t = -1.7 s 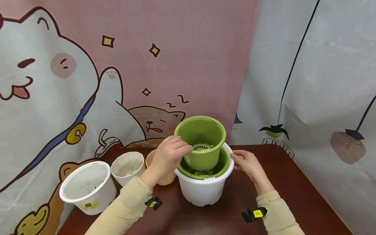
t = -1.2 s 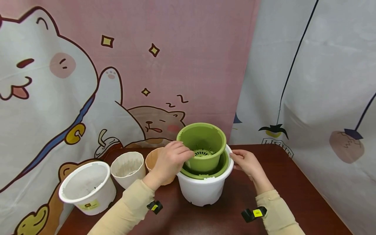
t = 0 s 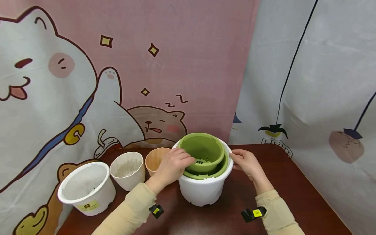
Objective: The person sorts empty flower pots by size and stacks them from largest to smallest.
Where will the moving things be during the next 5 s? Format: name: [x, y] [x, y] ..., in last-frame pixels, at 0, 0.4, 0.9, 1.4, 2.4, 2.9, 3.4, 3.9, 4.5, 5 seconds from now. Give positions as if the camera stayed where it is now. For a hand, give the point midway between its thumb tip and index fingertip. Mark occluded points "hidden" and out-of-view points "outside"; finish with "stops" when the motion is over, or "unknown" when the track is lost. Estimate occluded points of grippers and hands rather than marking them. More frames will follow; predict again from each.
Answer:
left hand: [195, 160] [196, 161] [195, 162] [197, 167] [193, 165] [180, 158] [172, 156] [161, 158] [145, 160] [127, 160]

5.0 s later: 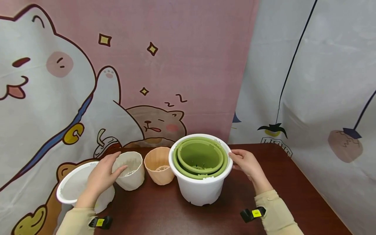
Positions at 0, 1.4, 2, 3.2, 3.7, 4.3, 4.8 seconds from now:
left hand: [126, 160] [79, 171] [68, 179] unknown

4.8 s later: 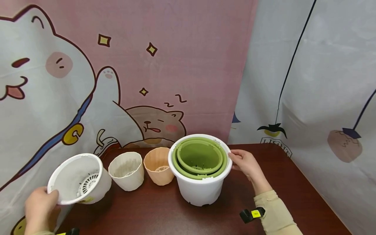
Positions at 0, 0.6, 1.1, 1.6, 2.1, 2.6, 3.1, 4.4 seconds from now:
small white flower pot with yellow label: [79, 180] [74, 170] [74, 163] [82, 157] [93, 151] [106, 145] [119, 138] [158, 125]
left hand: [55, 196] [47, 183] [46, 174] [55, 167] [69, 159] [83, 150] [97, 139] [139, 118]

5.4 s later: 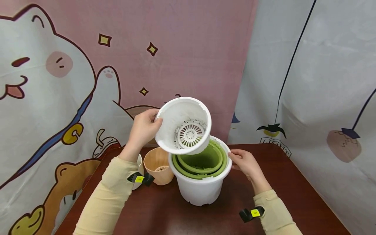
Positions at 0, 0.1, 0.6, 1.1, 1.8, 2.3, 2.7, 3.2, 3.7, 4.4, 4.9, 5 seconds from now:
small white flower pot with yellow label: [184, 127] [186, 127] [192, 131] [197, 136] [200, 138] [202, 143] [202, 145] [201, 145] [200, 145] [200, 146] [201, 152] [200, 153]
left hand: [166, 115] [168, 115] [176, 117] [181, 121] [182, 123] [185, 130] [186, 132] [181, 134] [181, 135] [182, 137] [185, 135] [184, 135]

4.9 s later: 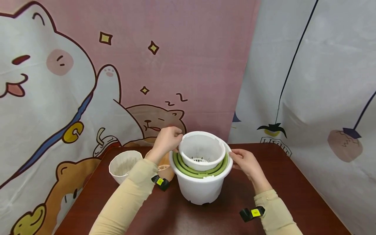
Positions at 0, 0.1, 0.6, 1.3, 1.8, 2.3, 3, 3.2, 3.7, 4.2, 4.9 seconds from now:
left hand: [186, 134] [185, 134] [182, 138] [176, 145] [168, 145] [156, 147] [137, 149] [132, 149] [123, 152] [117, 156] [118, 162]

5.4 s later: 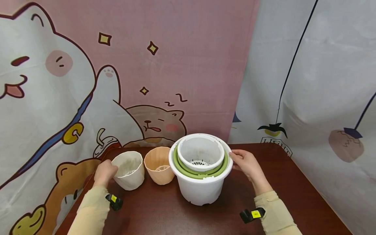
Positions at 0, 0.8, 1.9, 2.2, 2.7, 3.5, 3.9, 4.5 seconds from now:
cream ribbed flower pot: [128, 170] [124, 169] [120, 155] [124, 149] [130, 140] [138, 133] [141, 129] [149, 126]
left hand: [116, 169] [111, 171] [106, 157] [110, 151] [115, 141] [123, 131] [126, 128] [135, 121]

